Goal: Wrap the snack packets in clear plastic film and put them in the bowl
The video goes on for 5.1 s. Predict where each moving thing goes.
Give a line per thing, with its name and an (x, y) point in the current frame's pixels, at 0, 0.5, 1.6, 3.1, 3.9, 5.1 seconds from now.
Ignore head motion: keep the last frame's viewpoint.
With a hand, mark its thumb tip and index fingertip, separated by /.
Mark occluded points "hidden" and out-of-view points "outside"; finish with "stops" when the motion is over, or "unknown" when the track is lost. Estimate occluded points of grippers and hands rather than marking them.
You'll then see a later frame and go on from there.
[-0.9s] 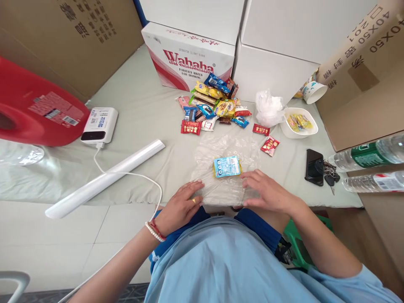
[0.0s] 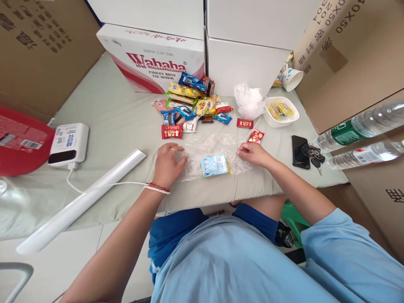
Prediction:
clear plastic film sheet: (213, 156) (215, 159) (209, 167) (232, 170) (208, 161) (226, 162)
yellow snack packet: (215, 167) (228, 167) (213, 166) (216, 167) hidden (226, 162)
light blue snack packet: (215, 165) (220, 164) (210, 165) (214, 163) (206, 161) hidden
left hand: (184, 154)/(182, 152) (215, 167)/(218, 162) (178, 145)/(180, 147) (214, 181)/(219, 160) (215, 177)/(219, 171) (229, 190)/(237, 182)
right hand: (237, 154)/(240, 157) (214, 145)/(214, 133) (216, 176)/(204, 176) (249, 161)/(249, 162) (212, 157)/(209, 158) (230, 165)/(231, 161)

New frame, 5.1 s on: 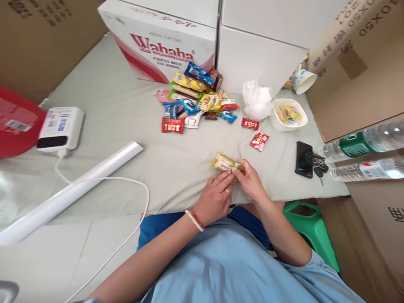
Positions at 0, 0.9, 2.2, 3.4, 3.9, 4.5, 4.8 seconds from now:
clear plastic film sheet: (227, 163) (288, 117) hidden hidden hidden hidden hidden
yellow snack packet: (227, 163) (288, 117) hidden hidden hidden hidden hidden
clear plastic film sheet: hidden hidden (293, 82) (211, 196) (223, 191) (221, 187) (223, 184)
left hand: (228, 194)/(237, 186) (189, 190)/(195, 183) (188, 192)/(195, 187) (214, 199)/(210, 203) (188, 191)/(187, 194) (216, 192)/(218, 194) (194, 184)/(194, 187)
right hand: (231, 169)/(233, 164) (288, 124)/(291, 116) (285, 90)/(281, 93) (212, 193)/(214, 194) (239, 176)/(243, 182) (224, 186)/(223, 178) (232, 181)/(234, 178)

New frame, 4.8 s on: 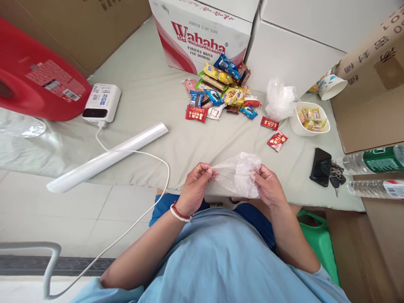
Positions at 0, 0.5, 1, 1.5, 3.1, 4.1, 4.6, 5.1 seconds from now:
clear plastic film sheet: (240, 174) (224, 175) (227, 185) (217, 174) (213, 161) (219, 160) (219, 163) (225, 170)
left hand: (214, 168)/(212, 172) (212, 163)/(209, 166) (209, 186)/(207, 170) (190, 156)/(185, 155) (172, 148)/(176, 164) (189, 182)/(175, 185) (190, 174)/(176, 180) (175, 175)/(165, 179)
right hand: (249, 173)/(250, 171) (231, 178)/(236, 168) (251, 163)/(252, 164) (247, 167)/(246, 169) (247, 164)/(251, 156) (256, 163)/(260, 157) (254, 178)/(256, 165) (266, 185)/(266, 175)

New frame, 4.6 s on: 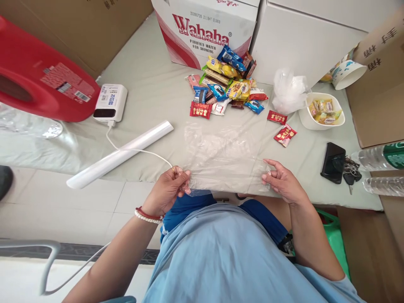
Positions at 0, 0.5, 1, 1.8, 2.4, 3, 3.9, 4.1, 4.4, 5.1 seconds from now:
clear plastic film sheet: (224, 160) (230, 167) (234, 162) (232, 158) stops
yellow snack packet: (239, 89) (239, 89) (239, 89) (239, 89) (237, 89) (234, 159) (235, 161) (235, 154) (243, 149) (230, 154)
left hand: (195, 171)/(183, 176) (181, 172)/(172, 175) (215, 154)/(213, 140) (208, 147)/(210, 135) (209, 148)/(210, 135) (209, 148)/(210, 134) (211, 149)/(210, 134) (212, 150)/(210, 134) (217, 158)/(212, 136) (216, 155)/(209, 133)
right hand: (261, 174)/(262, 161) (273, 182)/(273, 171) (258, 138)/(256, 139) (276, 149)/(271, 152) (249, 101)/(244, 91) (251, 156)/(240, 157) (237, 150)/(235, 150) (238, 150)/(239, 141) (245, 155)/(238, 143) (247, 104)/(246, 103)

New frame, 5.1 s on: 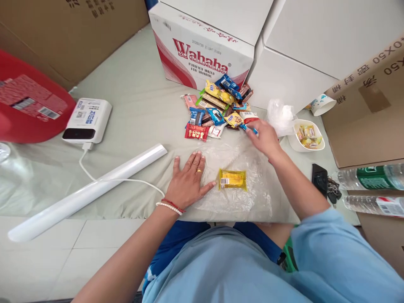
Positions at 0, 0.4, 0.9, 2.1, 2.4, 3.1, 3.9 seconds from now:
clear plastic film sheet: (235, 182) (235, 182) (235, 182) (235, 182) (235, 182) (234, 176) (230, 169)
light blue snack packet: hidden hidden (252, 142) (234, 181) stops
left hand: (214, 181)/(207, 157) (214, 181)/(207, 157) (214, 180)/(208, 158) (205, 186)/(211, 168) (202, 228)/(206, 206) (209, 196)/(205, 189) (220, 196)/(228, 188)
right hand: (246, 130)/(244, 128) (238, 102)/(239, 104) (257, 137)/(256, 140) (242, 196)/(239, 176) (251, 225)/(248, 210) (267, 202)/(260, 201) (255, 175)/(252, 170)

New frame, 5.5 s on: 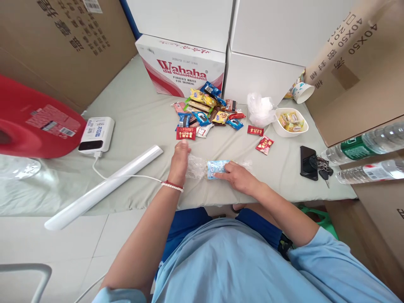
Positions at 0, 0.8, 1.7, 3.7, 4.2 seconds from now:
clear plastic film sheet: (215, 169) (225, 166) (214, 164) (286, 118) hidden
yellow snack packet: hidden hidden (210, 162) (286, 117) hidden
left hand: (188, 143)/(189, 143) (222, 174)/(226, 167) (223, 186)/(229, 174) (204, 186)/(210, 179) (204, 185)/(209, 179)
right hand: (224, 175)/(214, 178) (229, 180)/(225, 181) (219, 158)/(218, 159) (293, 112)/(294, 112) (276, 95)/(273, 96)

